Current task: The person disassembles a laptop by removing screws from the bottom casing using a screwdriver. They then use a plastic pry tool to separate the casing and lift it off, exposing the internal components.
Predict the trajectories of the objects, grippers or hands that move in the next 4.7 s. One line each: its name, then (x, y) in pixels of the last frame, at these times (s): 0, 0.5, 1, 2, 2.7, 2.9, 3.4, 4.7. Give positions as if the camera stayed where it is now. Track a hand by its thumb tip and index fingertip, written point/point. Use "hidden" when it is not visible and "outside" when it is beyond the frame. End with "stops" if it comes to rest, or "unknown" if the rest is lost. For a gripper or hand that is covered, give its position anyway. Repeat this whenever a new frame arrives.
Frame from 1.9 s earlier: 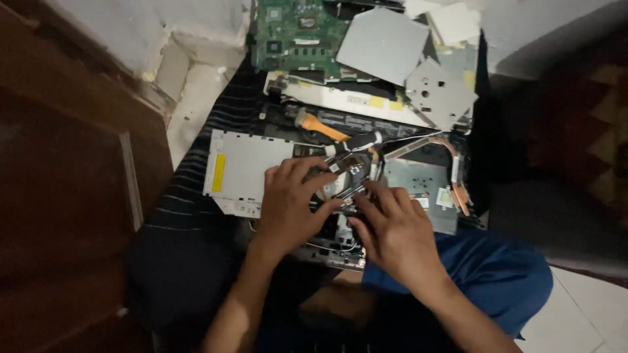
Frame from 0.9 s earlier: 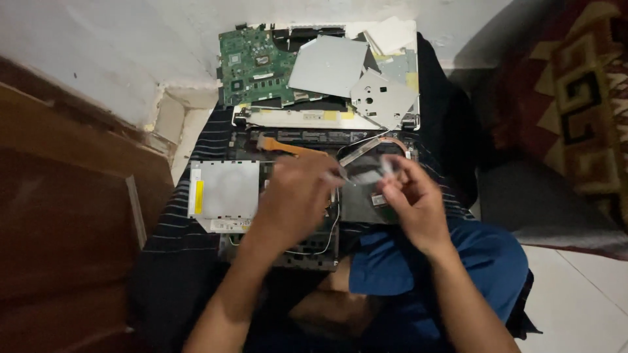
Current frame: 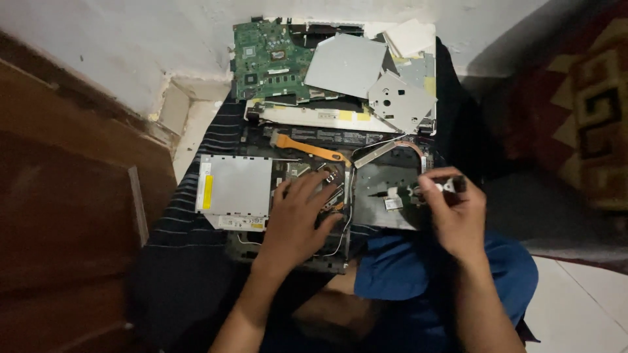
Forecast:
black and white screwdriver: (424, 191) (416, 195) (446, 211) (421, 264) (395, 249) (391, 240) (393, 238) (374, 196)
left hand: (339, 215)/(336, 187) (363, 220)/(363, 199) (358, 204)/(363, 196) (357, 219)/(366, 220) (342, 215)/(350, 213) (335, 219)/(341, 209) (340, 224)/(345, 215) (325, 213)/(326, 198)
right hand: (422, 180)/(420, 181) (431, 179)/(419, 184) (464, 212)/(459, 204) (441, 295)/(446, 271) (402, 274)/(409, 266) (403, 263)/(407, 239) (394, 256)/(413, 228) (386, 198)/(402, 178)

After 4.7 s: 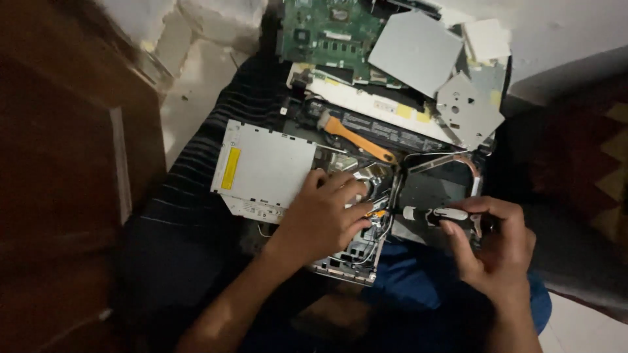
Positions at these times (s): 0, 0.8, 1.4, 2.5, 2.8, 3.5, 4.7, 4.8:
black and white screwdriver: (429, 216) (412, 213) (405, 210) (396, 216) (391, 215) (398, 211) (450, 253) (446, 261)
left hand: (367, 222)/(369, 206) (364, 227)/(367, 217) (368, 227)/(367, 219) (370, 225)/(362, 219) (369, 224)/(360, 217) (368, 221)/(366, 219) (379, 245)/(385, 225) (380, 250)/(386, 233)
right hand: (447, 223)/(474, 207) (426, 229)/(442, 205) (410, 226)/(430, 208) (406, 234)/(397, 191) (403, 230)/(391, 185) (403, 226)/(392, 181) (458, 264)/(471, 245) (451, 276)/(469, 250)

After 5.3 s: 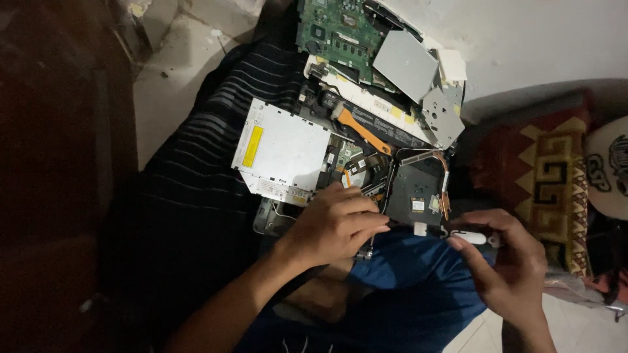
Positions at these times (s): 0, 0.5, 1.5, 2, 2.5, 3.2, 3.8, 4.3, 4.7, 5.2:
black and white screwdriver: (443, 232) (452, 238) (449, 244) (445, 242) (440, 244) (418, 205) (421, 198) (413, 203) (409, 205) (460, 243)
left hand: (384, 229)/(387, 220) (390, 238)/(394, 225) (390, 246)/(394, 231) (387, 244)/(392, 230) (384, 243)/(388, 234) (348, 214)/(358, 189) (328, 214)/(354, 197) (334, 223)/(363, 196) (334, 217)/(363, 193) (351, 203)/(366, 196)
right hand: (452, 239)/(466, 222) (466, 244)/(480, 230) (472, 244)/(480, 232) (468, 243)/(472, 235) (442, 260)/(459, 240) (421, 219)/(429, 205) (429, 211)/(436, 195) (418, 218)/(425, 200) (415, 220)/(421, 204) (466, 256)/(478, 245)

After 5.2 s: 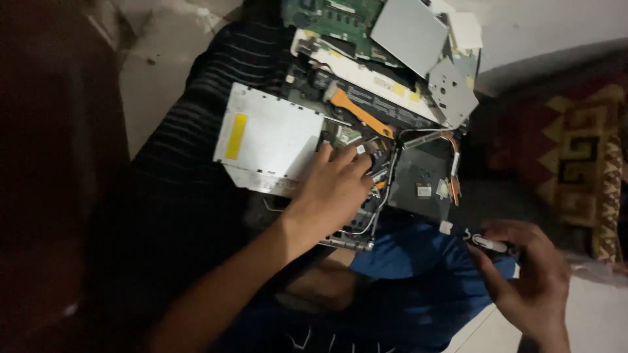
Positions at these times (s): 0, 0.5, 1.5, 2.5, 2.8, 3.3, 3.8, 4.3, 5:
black and white screwdriver: (467, 235) (474, 250) (501, 273) (500, 277) (498, 276) (485, 269) (440, 211) (407, 192) (401, 190)
left hand: (348, 193)/(365, 185) (349, 198)/(363, 180) (362, 183)/(360, 188) (346, 178)/(353, 182) (347, 178)/(352, 181) (355, 185)/(353, 186) (360, 185)/(365, 183) stops
right hand: (474, 250)/(487, 237) (476, 264)/(494, 253) (501, 287)/(523, 276) (502, 292)/(523, 280) (499, 291)/(519, 281) (488, 282)/(507, 272) (447, 233)/(456, 216) (417, 216)/(415, 197) (410, 212)/(410, 193)

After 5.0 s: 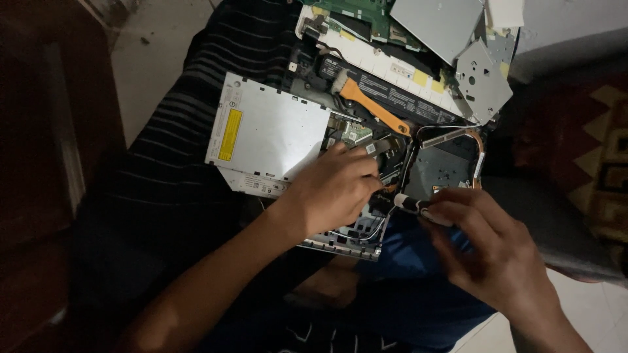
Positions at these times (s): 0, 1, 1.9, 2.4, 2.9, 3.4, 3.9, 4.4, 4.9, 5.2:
black and white screwdriver: (419, 207) (411, 204) (410, 210) (414, 204) (413, 205) (409, 197) (407, 203) stops
left hand: (368, 193)/(377, 188) (367, 192)/(372, 189) (349, 194)/(370, 186) (348, 196)/(360, 189) stops
right hand: (427, 232)/(429, 213) (407, 225)/(423, 192) (412, 227)/(421, 197) (421, 225)/(436, 177) (414, 223)/(434, 183) (411, 216)/(423, 161) (400, 221)/(420, 166) (402, 211)/(418, 167) (403, 217)/(406, 172) (404, 220)/(421, 168)

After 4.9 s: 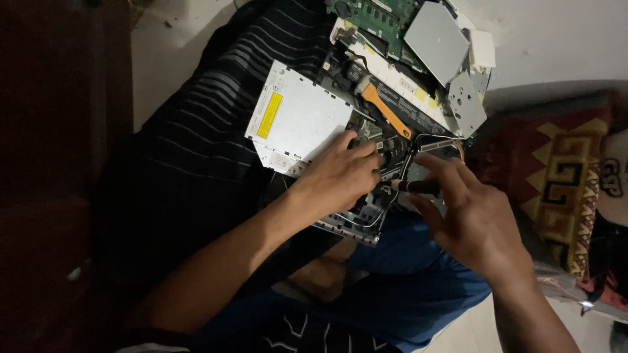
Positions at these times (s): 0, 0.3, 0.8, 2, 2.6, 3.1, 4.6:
black and white screwdriver: (411, 186) (413, 186) (410, 186) (428, 202) (430, 201) (425, 205) (427, 200)
left hand: (354, 187)/(367, 181) (354, 188)/(366, 182) (354, 189)/(367, 180) (350, 200)/(390, 180) (352, 201)/(385, 185) (356, 205)/(380, 191) (357, 205)/(380, 190)
right hand: (410, 200)/(417, 160) (410, 202)/(428, 158) (410, 200)/(415, 163) (435, 215)/(445, 191) (434, 216)/(447, 191) (426, 207)/(444, 197) (431, 209)/(441, 179)

